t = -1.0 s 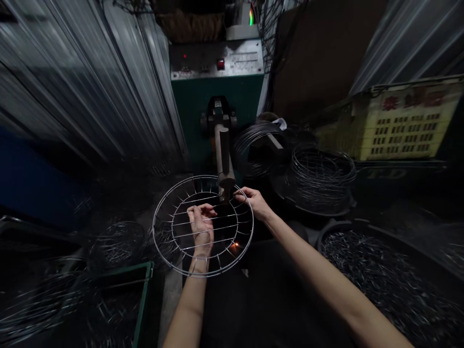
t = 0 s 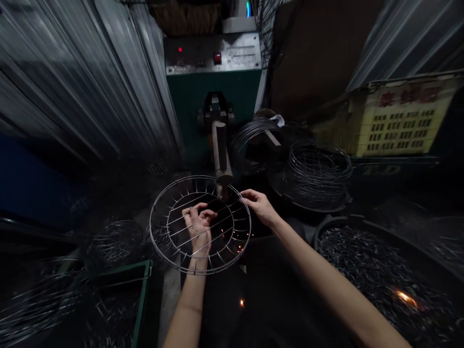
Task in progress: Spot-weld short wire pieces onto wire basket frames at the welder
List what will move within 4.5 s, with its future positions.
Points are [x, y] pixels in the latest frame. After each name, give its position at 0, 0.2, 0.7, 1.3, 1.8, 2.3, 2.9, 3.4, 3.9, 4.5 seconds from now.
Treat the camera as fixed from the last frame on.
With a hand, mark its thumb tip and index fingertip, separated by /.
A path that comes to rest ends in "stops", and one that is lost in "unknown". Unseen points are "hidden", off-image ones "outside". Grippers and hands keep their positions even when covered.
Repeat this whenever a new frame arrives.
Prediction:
left hand: [193, 207]/[195, 210] [190, 208]/[194, 211] [189, 201]/[192, 204] [184, 203]/[187, 206] unknown
right hand: [240, 200]/[239, 197] [240, 204]/[239, 200] [233, 193]/[231, 191] [230, 192]/[229, 191] unknown

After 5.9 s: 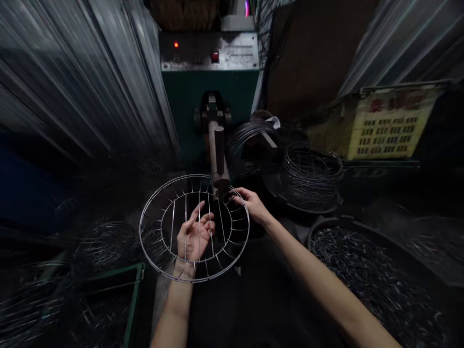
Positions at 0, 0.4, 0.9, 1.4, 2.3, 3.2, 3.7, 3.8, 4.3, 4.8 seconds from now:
round wire basket with full ring of spokes: [194, 227] [193, 226] [195, 227] [193, 224] stops
left hand: [194, 218]/[204, 202] [193, 214]/[200, 200] [194, 210]/[199, 209] [192, 207]/[194, 208] [190, 205]/[191, 208] [186, 206]/[188, 212] [188, 205]/[189, 207] [190, 206]/[188, 209] [190, 206]/[190, 211] [192, 210]/[189, 214]
right hand: [231, 199]/[229, 193] [228, 194]/[228, 194] [234, 204]/[233, 200] [229, 198]/[229, 197] [227, 196]/[227, 195] [229, 201]/[228, 200] [226, 195]/[226, 196] [228, 195]/[227, 195] [228, 197]/[229, 196] [234, 208]/[233, 203]

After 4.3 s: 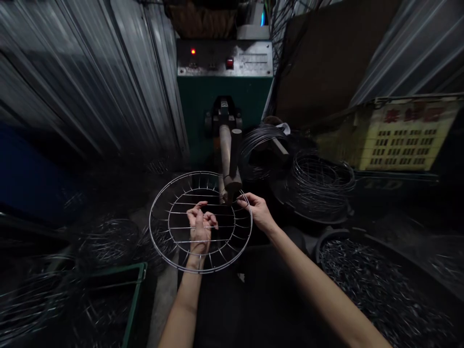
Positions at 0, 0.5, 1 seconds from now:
right hand: [237, 201]/[237, 201] [242, 213]/[242, 207] [237, 203]/[236, 203]

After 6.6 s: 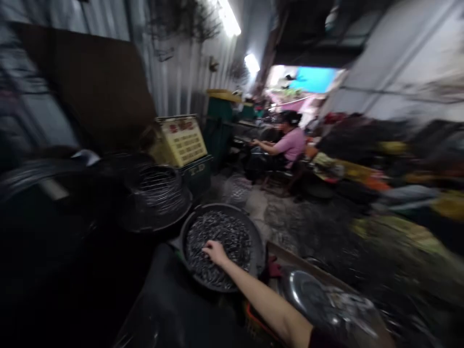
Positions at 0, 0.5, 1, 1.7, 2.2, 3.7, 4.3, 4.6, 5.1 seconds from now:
right hand: [208, 249]/[208, 249] [175, 325]/[171, 317] [180, 332]/[176, 337] outside outside outside outside [163, 278]/[157, 270] [218, 275]/[222, 274]

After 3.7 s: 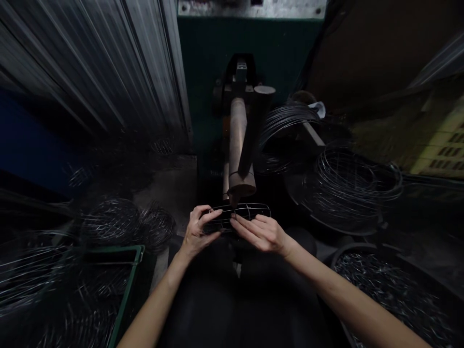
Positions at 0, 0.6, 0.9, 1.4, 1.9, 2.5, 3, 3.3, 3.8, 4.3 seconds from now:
wire basket frame with few spokes: [235, 218] [233, 218] [229, 216] [238, 244] [247, 248] [236, 233] [235, 224] [234, 222] [232, 218] [228, 225]
left hand: [221, 228]/[220, 211] [218, 224]/[217, 208] [216, 226]/[200, 207] [222, 249]/[216, 227] [231, 248]/[231, 225] [224, 239]/[222, 217] [225, 234]/[222, 214] [224, 230]/[222, 210] [220, 227]/[219, 206] [210, 234]/[196, 213]
right hand: [241, 229]/[232, 224] [236, 223]/[226, 219] [335, 277]/[327, 260] [367, 342]/[367, 342] [281, 271]/[272, 266] [243, 238]/[234, 234] [242, 234]/[233, 233] [241, 230]/[231, 228] [239, 227]/[227, 225] [350, 331]/[357, 339]

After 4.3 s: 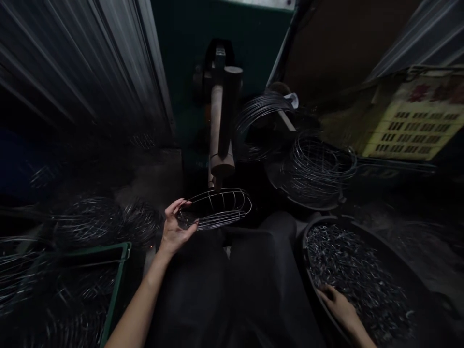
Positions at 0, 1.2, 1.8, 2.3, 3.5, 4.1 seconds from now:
wire basket frame with few spokes: [215, 209] [224, 219] [226, 217] [222, 209] [219, 202] [223, 213]
left hand: [197, 220]/[182, 201] [210, 224]/[211, 203] [210, 223]/[208, 203] [210, 220]/[206, 202] [205, 211]/[203, 193] [201, 226]/[198, 205]
right hand: [318, 285]/[323, 290] [231, 217]/[219, 209] [230, 217]/[221, 214] [226, 217]/[220, 213] [221, 208]/[213, 204] [318, 287]/[319, 291]

